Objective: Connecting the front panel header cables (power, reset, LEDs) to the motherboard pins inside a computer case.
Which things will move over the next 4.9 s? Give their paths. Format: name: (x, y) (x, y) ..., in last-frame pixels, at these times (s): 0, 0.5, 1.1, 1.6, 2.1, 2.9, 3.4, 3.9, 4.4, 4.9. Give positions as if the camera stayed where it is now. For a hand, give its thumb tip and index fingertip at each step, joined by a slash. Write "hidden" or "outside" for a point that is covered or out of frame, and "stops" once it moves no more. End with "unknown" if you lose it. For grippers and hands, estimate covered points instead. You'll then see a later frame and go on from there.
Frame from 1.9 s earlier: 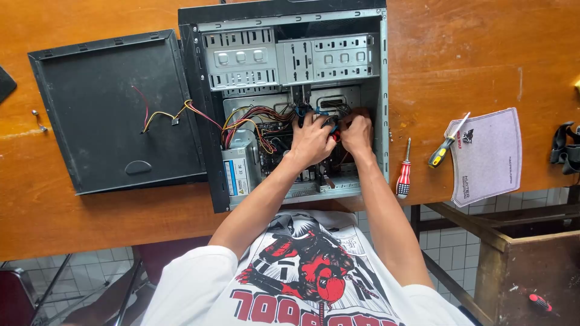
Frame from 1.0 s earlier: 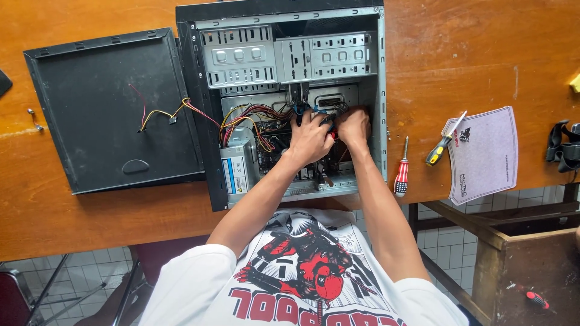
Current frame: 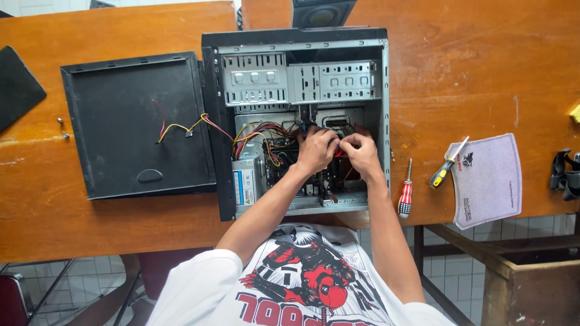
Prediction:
left hand: (338, 141)/(337, 139) (336, 141)/(333, 141) (336, 143)/(334, 144) (336, 143)/(334, 144) (336, 143)/(334, 144) (337, 154)/(339, 139) stops

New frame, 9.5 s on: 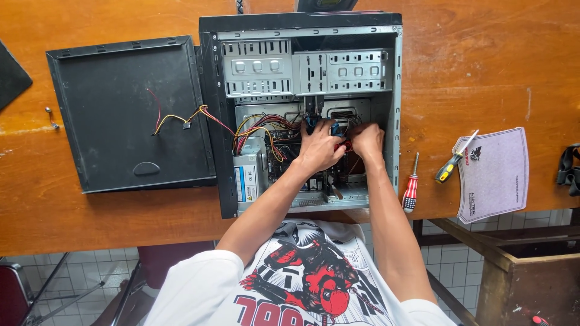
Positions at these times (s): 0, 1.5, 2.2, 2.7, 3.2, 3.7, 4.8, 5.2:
left hand: (343, 148)/(344, 141) (344, 147)/(344, 141) (345, 148)/(345, 142) (344, 147)/(344, 140) (344, 147)/(344, 141) (344, 148)/(344, 140) (345, 138)/(345, 127) (339, 133)/(342, 131)
right hand: (358, 133)/(353, 134) (349, 134)/(350, 133) (350, 133)/(349, 131) (356, 136)/(353, 136) (353, 135)/(349, 135) (352, 134)/(350, 133) (351, 132)/(350, 132) (345, 133)/(344, 132)

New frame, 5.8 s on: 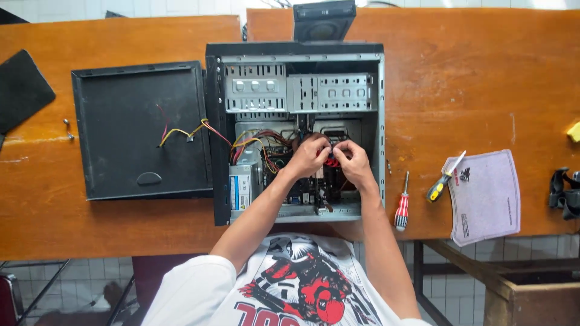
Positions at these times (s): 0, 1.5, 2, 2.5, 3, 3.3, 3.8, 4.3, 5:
left hand: (329, 149)/(330, 148) (328, 143)/(329, 146) (330, 142)/(331, 145) (331, 145)/(330, 147) (326, 157)/(331, 152) (327, 159)/(329, 159) stops

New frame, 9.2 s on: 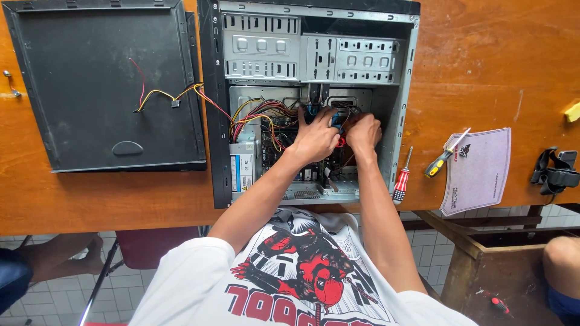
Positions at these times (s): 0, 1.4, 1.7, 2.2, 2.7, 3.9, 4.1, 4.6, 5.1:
front panel header cable bundle: (349, 118) (353, 128) (352, 127) (357, 118) (359, 112) (345, 124) stops
left hand: (338, 136)/(336, 135) (334, 134)/(342, 129) (334, 135)/(342, 132) (339, 128)/(343, 119) (351, 132)/(345, 122) (342, 131)/(347, 117) (341, 132)/(351, 113) (342, 127)/(347, 113) (344, 122)/(348, 114)
right hand: (350, 124)/(350, 123) (357, 127)/(354, 127) (352, 131)/(351, 130) (363, 120)/(359, 119) (367, 110)/(360, 108) (346, 128)/(343, 128) (348, 125)/(344, 125) (346, 126)/(344, 123) (353, 123)/(348, 119)

